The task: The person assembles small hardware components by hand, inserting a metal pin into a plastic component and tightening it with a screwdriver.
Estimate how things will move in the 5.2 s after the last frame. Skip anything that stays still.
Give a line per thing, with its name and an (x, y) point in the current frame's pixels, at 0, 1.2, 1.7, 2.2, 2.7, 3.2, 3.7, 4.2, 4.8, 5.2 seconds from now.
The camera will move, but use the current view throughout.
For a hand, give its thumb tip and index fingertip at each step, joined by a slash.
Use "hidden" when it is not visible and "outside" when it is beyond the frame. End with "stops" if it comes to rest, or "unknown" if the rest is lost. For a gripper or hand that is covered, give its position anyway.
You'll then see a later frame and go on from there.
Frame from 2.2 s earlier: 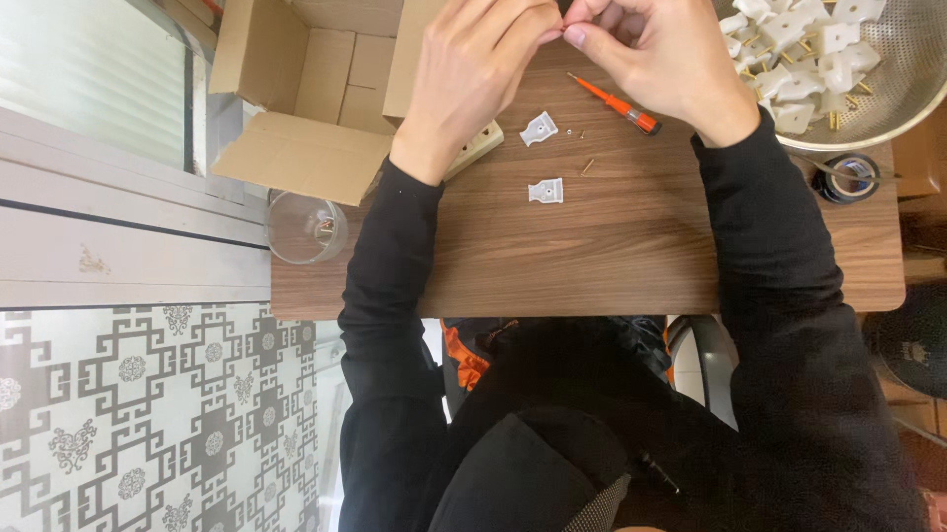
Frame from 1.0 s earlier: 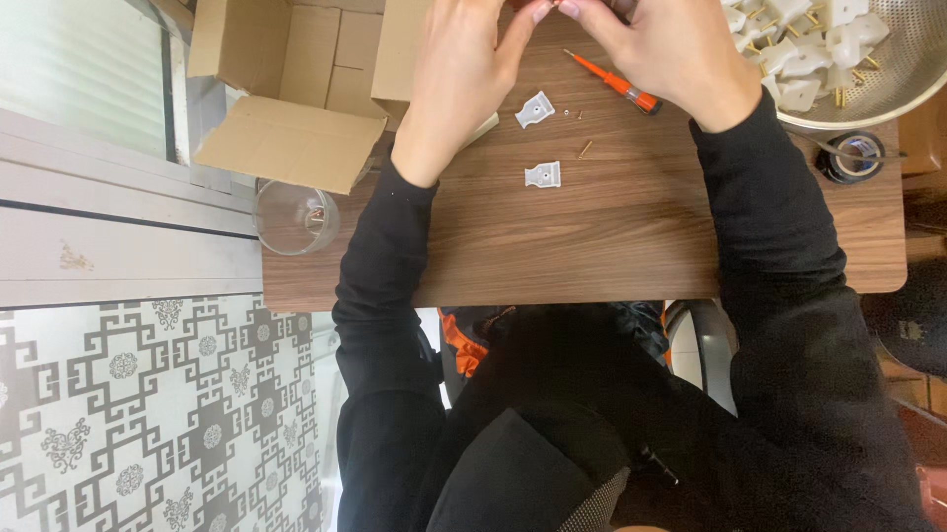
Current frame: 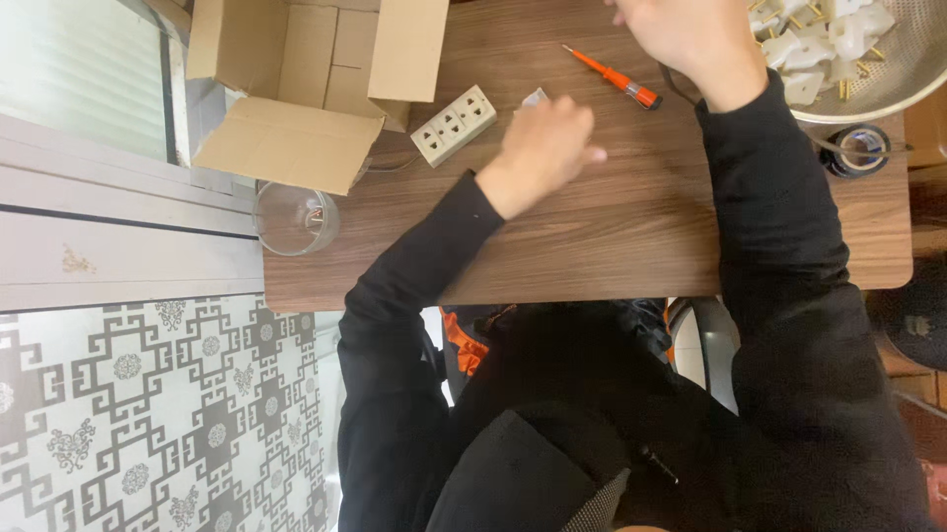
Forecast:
dark two-wire electrical cable: (678, 89) (735, 129) (622, 149) stops
left hand: (601, 157)/(569, 134) outside outside outside outside outside outside outside outside outside
right hand: outside/(617, 26) (531, 138)/(530, 139) outside outside outside outside outside outside outside outside

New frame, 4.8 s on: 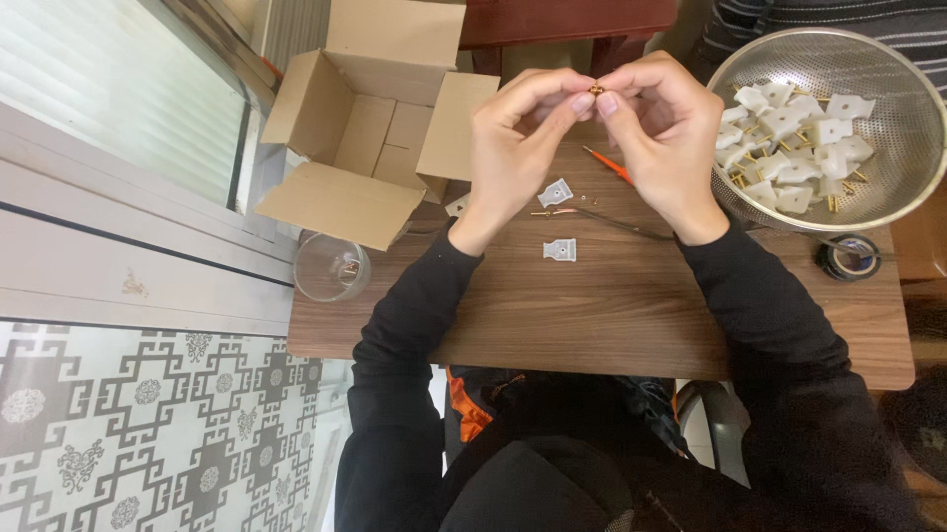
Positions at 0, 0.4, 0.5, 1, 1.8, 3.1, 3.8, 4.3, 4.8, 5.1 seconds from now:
brass plug pin: (596, 90) (598, 100) (600, 102) (606, 128) (604, 128) (612, 163) (612, 170) (612, 167) stops
left hand: (588, 102)/(592, 88) (591, 106)/(593, 98) (589, 108)/(593, 100) (587, 127)/(597, 121) (591, 128)/(596, 114) (597, 164)/(600, 152) (599, 174)/(598, 164) (604, 170)/(599, 162) (601, 167)/(596, 159) (600, 163)/(596, 154)
right hand: (600, 90)/(601, 85) (605, 94)/(608, 98) (604, 97)/(610, 99) (614, 119)/(615, 119) (615, 117)/(614, 120) (620, 155)/(621, 150) (621, 172)/(621, 156) (622, 161)/(617, 154) (621, 161)/(618, 151) (616, 149)/(616, 149)

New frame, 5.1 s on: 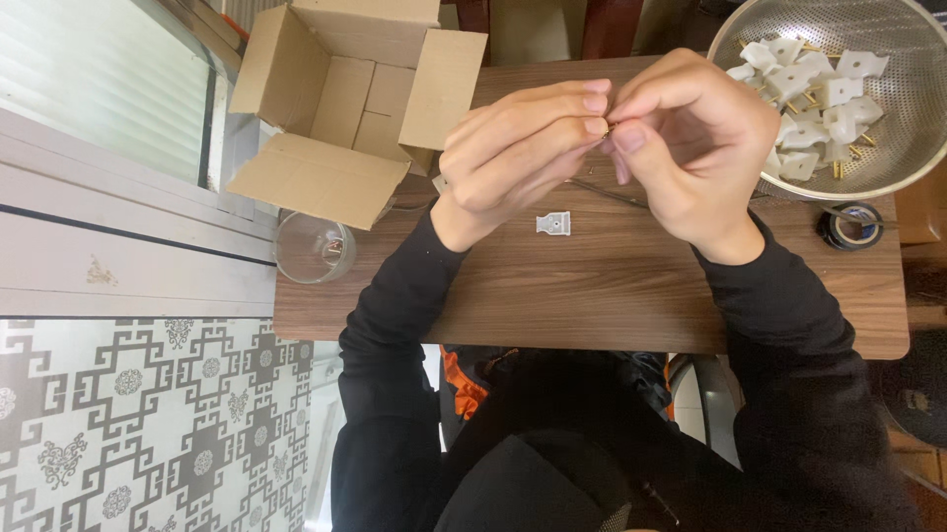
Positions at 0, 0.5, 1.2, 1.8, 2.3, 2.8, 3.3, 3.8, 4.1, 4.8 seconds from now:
brass plug pin: (610, 129) (608, 138) (613, 137) (611, 132) (616, 137) (615, 132) (610, 127) (604, 105) (608, 109) hidden
left hand: (600, 131)/(597, 121) (601, 134)/(597, 125) (600, 133)/(603, 119) (594, 131)/(601, 115) (598, 135)/(605, 121) (605, 131)/(606, 119) (599, 127)/(599, 116) (592, 115)/(593, 98) (600, 111)/(596, 95) (551, 56)/(542, 48)
right hand: (618, 115)/(618, 115) (611, 117)/(618, 119) (628, 132)/(622, 122) (619, 135)/(618, 111) (628, 134)/(625, 123) (616, 134)/(626, 114) (607, 136)/(626, 103) (606, 118)/(618, 94) (610, 99)/(616, 89) (626, 78)/(625, 97)

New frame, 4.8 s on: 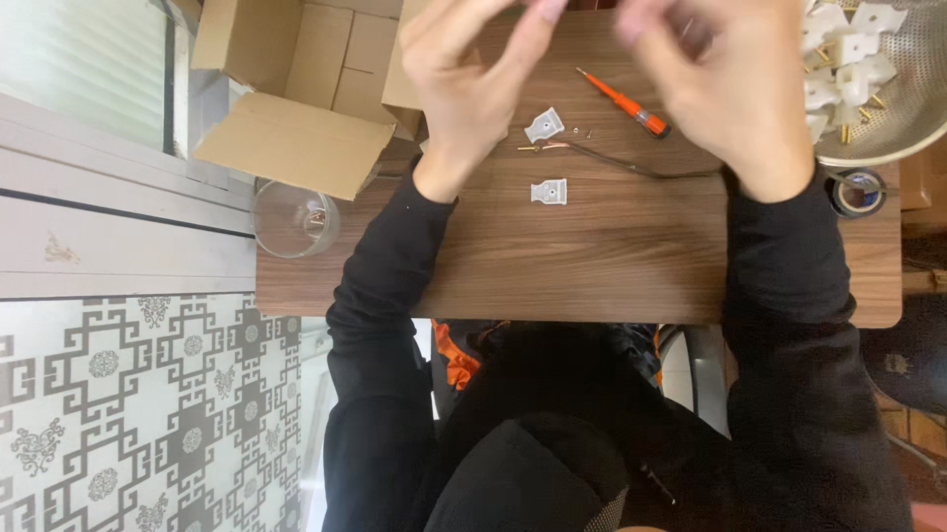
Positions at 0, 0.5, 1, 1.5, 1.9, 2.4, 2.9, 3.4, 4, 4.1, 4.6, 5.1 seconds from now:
brass plug pin: hidden hidden outside hidden hidden hidden hidden outside (575, 15) (578, 17) (586, 32) (589, 45)
brass plug pin: (527, 148) (530, 147) (526, 132) (558, 75) hidden hidden hidden hidden (569, 53) (568, 54) (572, 67) (577, 74)
dark two-wire electrical cable: (645, 171) (741, 165) (665, 179) (843, 200) (847, 205) (651, 164) (789, 214) (778, 187) (830, 168) (834, 161) (699, 67) (696, 67)
left hand: outside outside/(485, 34) outside outside (606, 10)/outside (600, 28)/outside outside outside (568, 13)/outside (572, 17)/outside (578, 39)/(590, 18) (579, 47)/(598, 28)
right hand: (634, 28)/(632, 50) (565, 152)/(572, 147) (564, 130)/(573, 132) (581, 72)/(589, 64) (587, 71)/(604, 68) (583, 94)/(573, 83) (581, 47)/(579, 46) (579, 54)/(584, 64) (640, 26)/(643, 40) (637, 25)/(639, 41) (638, 33)/(639, 53) (639, 45)/(640, 65)

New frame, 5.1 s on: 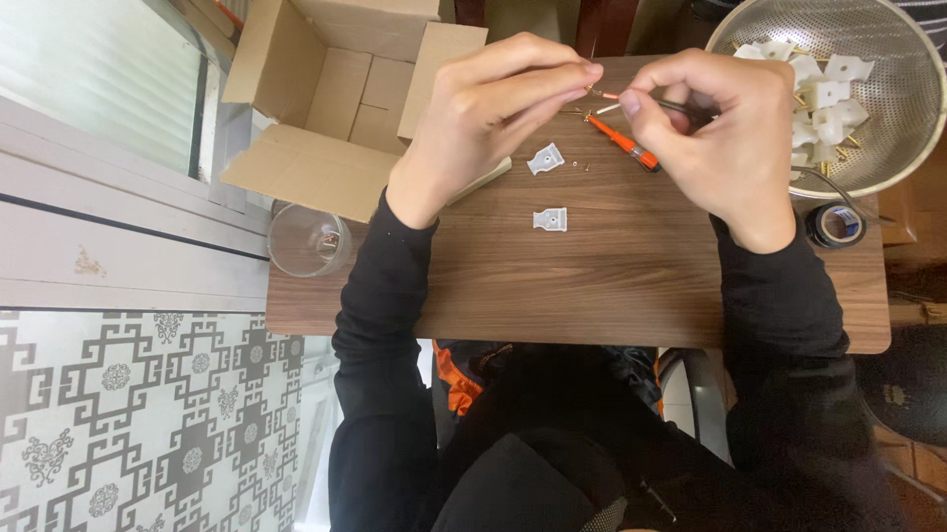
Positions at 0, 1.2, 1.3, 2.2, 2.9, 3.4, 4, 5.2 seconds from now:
brass plug pin: (587, 89) (589, 90) (588, 90) (593, 94) (596, 100) (597, 100) (599, 99) (601, 107)
dark two-wire electrical cable: (675, 106) (674, 108) (675, 110) (668, 114) (781, 158) (665, 120) (667, 112) (781, 166)
left hand: (578, 90)/(595, 74) (583, 89)/(597, 74) (582, 88)/(596, 71) (584, 95)/(596, 80) (586, 101)/(601, 81) (585, 104)/(599, 89) (583, 103)/(600, 84) (589, 110)/(602, 91)
right hand: (631, 90)/(633, 106) (631, 86)/(637, 100) (629, 84)/(632, 98) (609, 83)/(608, 89) (613, 85)/(612, 100) (601, 90)/(606, 102) (606, 88)/(605, 91) (616, 94)/(612, 105)

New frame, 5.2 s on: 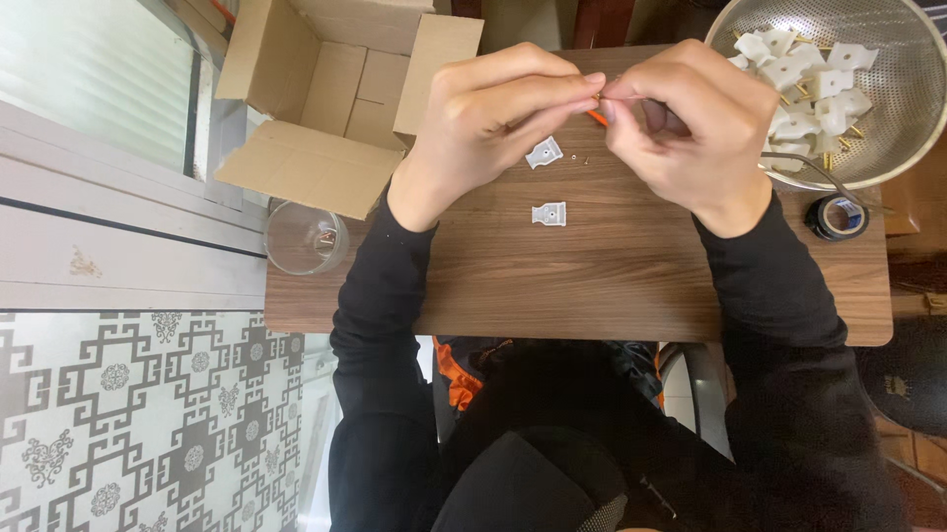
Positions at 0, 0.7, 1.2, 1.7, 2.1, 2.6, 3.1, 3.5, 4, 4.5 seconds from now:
brass plug pin: (599, 98) (595, 103) (597, 106) (596, 117) (595, 108) (595, 96) (596, 93) (597, 91) (598, 87) (575, 61)
dark two-wire electrical cable: (784, 157) (781, 155) (781, 154) (780, 155) (780, 157) (668, 111) stops
left hand: (587, 101)/(601, 80) (583, 105)/(601, 88) (581, 105)/(605, 90) (589, 116)/(609, 104) (585, 105)/(600, 85) (582, 101)/(598, 83) (584, 101)/(600, 89) (581, 97)/(600, 82) (593, 89)/(601, 76) (595, 81)/(588, 33)
right hand: (615, 84)/(611, 95) (603, 93)/(614, 106) (607, 94)/(615, 107) (611, 102)/(618, 116) (605, 90)/(615, 106) (607, 87)/(614, 95) (614, 89)/(619, 106) (606, 81)/(613, 102) (615, 77)/(606, 91) (613, 69)/(632, 66)

